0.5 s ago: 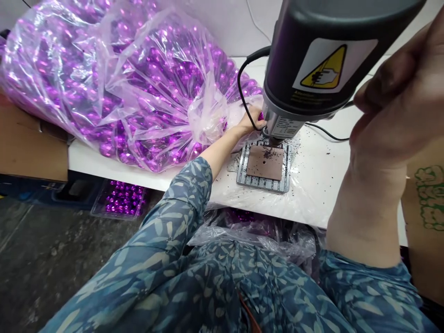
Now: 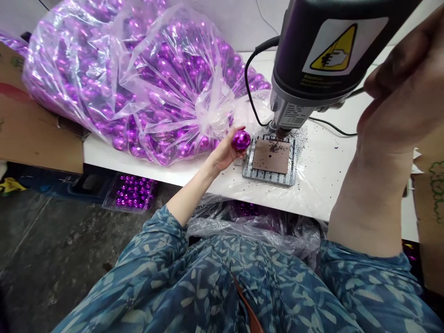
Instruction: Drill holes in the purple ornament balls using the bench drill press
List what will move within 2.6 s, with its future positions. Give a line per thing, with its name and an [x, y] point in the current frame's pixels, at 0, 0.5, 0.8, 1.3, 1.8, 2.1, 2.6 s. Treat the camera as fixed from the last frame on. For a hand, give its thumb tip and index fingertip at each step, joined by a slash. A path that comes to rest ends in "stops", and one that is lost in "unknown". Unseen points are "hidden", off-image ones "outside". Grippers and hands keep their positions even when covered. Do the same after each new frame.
shiny purple ornament ball: [241, 141] [268, 151] [273, 151] [281, 154] stops
drill press feed lever: hidden hidden [361, 98] [363, 99] [348, 110] [345, 113] [340, 115]
left hand: [240, 126]/[245, 131] [265, 153]/[258, 141] [269, 155]/[266, 140] [275, 161]/[273, 145] [278, 162]/[271, 146] stops

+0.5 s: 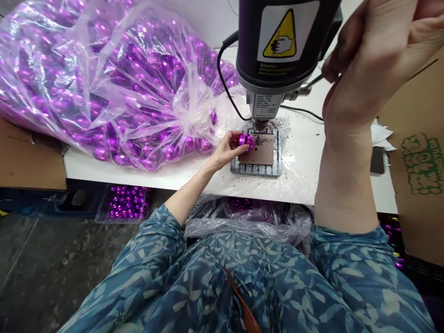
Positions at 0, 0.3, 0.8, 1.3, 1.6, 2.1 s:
shiny purple ornament ball: [246, 142] [252, 143] [260, 145] stops
drill press feed lever: hidden [318, 80] [319, 81] [311, 93] [311, 98] [309, 100]
left hand: [249, 146]/[243, 135] [254, 148]/[251, 133] [261, 153]/[257, 138] stops

